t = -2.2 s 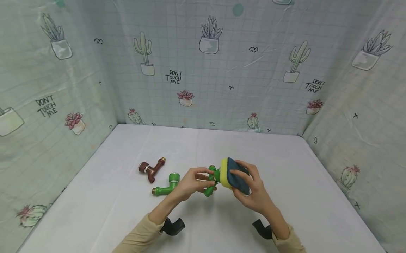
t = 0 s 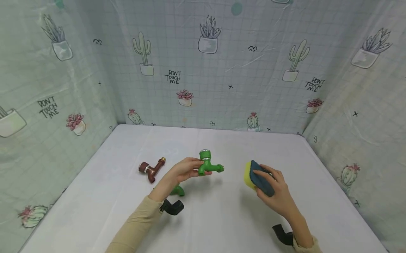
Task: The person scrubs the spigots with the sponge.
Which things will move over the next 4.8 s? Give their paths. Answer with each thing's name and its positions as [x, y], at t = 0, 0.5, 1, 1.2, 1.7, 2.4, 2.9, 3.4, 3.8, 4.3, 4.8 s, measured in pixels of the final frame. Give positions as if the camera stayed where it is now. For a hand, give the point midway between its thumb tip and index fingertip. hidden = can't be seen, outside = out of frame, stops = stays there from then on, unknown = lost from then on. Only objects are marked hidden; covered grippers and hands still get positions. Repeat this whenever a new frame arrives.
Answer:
yellow and blue sponge: [258, 177] [276, 182] [275, 183] [273, 183] [265, 185] [260, 186] [256, 189] [251, 191] [250, 192] [244, 191] [230, 190]
green spigot: [207, 165] [204, 157] [204, 158] stops
green spigot: [178, 190] [178, 190] [178, 190] [178, 190] [178, 190] [178, 190] [174, 186] [178, 185] [183, 182] [195, 174] [205, 174]
left hand: [204, 163] [200, 153] [200, 154] [198, 155] [192, 161] [170, 164] [174, 184] [174, 185] [179, 182] [192, 173] [202, 172]
right hand: [254, 181] [272, 186] [272, 186] [269, 186] [261, 188] [256, 189] [251, 193] [246, 195] [245, 196] [238, 195] [223, 196]

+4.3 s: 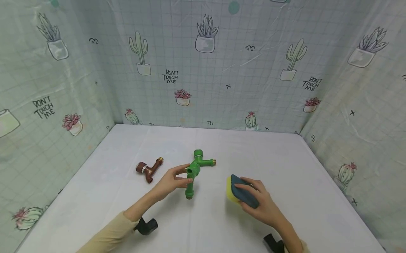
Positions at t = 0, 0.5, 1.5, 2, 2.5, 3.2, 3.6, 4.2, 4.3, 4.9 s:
yellow and blue sponge: [242, 190] [228, 190] [221, 176] [221, 176] [224, 178] [223, 175] [221, 178] [221, 170] [223, 172] [224, 177]
green spigot: [192, 176] [203, 175] [213, 194] [210, 192] [207, 183] [206, 181] [207, 178] [205, 171] stops
left hand: [190, 174] [200, 172] [206, 172] [205, 172] [205, 172] [203, 169] [203, 169] [199, 161] stops
right hand: [236, 195] [221, 196] [215, 182] [215, 183] [218, 183] [217, 182] [215, 185] [215, 176] [215, 178] [218, 187]

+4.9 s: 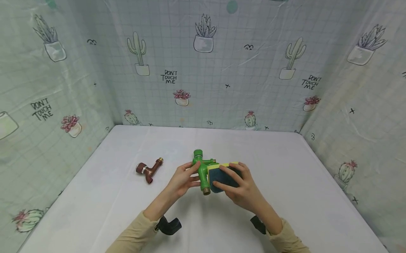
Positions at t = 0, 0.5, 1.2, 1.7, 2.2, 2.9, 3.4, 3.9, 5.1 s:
yellow and blue sponge: [224, 177] [223, 178] [227, 178] [223, 178] [236, 178] [235, 179] [230, 176] [225, 177] [224, 178]
green spigot: [204, 174] [204, 178] [203, 177] [204, 180] [203, 177] [205, 179] [210, 182] [215, 196] [207, 171]
left hand: [200, 163] [201, 166] [201, 167] [202, 171] [199, 166] [200, 171] [207, 170] [210, 170] [201, 163]
right hand: [218, 187] [218, 191] [222, 191] [217, 188] [230, 185] [229, 187] [223, 184] [219, 185] [218, 185]

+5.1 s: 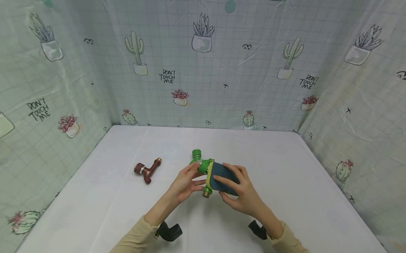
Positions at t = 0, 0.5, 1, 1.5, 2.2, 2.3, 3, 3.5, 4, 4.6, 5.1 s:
yellow and blue sponge: [223, 178] [226, 173] [231, 167] [221, 175] [234, 164] [234, 165] [236, 158] [233, 161] [230, 164] [235, 168] [234, 170]
green spigot: [206, 171] [207, 171] [210, 173] [203, 165] [212, 171] [212, 172] [215, 176] [211, 170] [212, 179] [210, 177] [206, 174]
left hand: [199, 163] [201, 166] [200, 164] [198, 161] [201, 163] [201, 163] [204, 168] [198, 161] [210, 172] [210, 176] [204, 170]
right hand: [216, 184] [218, 179] [223, 173] [215, 183] [226, 170] [226, 171] [229, 163] [231, 164] [224, 170] [228, 174] [227, 176]

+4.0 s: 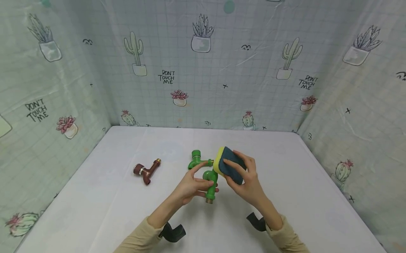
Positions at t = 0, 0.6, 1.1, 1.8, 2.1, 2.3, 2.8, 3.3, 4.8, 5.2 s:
yellow and blue sponge: [230, 164] [235, 168] [233, 170] [222, 179] [227, 179] [232, 178] [224, 181] [224, 184] [228, 170] [227, 167]
green spigot: [212, 179] [209, 177] [205, 175] [201, 163] [201, 164] [201, 164] [203, 164] [205, 166] [205, 172] [205, 176]
left hand: [210, 173] [209, 176] [204, 171] [197, 161] [196, 161] [196, 161] [199, 163] [200, 164] [205, 173] [205, 175]
right hand: [224, 171] [228, 175] [227, 177] [216, 187] [221, 187] [225, 187] [221, 191] [220, 194] [221, 177] [221, 172]

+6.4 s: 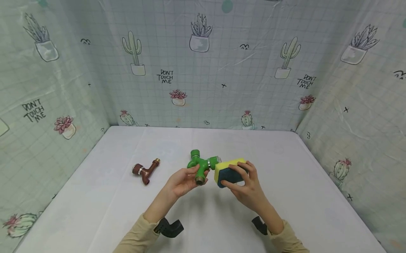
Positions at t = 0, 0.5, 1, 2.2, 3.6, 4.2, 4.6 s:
yellow and blue sponge: [230, 173] [230, 171] [232, 169] [229, 181] [235, 178] [231, 175] [225, 180]
green spigot: [203, 167] [203, 169] [206, 172] [201, 172] [203, 177] stops
right hand: [224, 185] [224, 179] [228, 175] [223, 191] [232, 183] [226, 182] [220, 189]

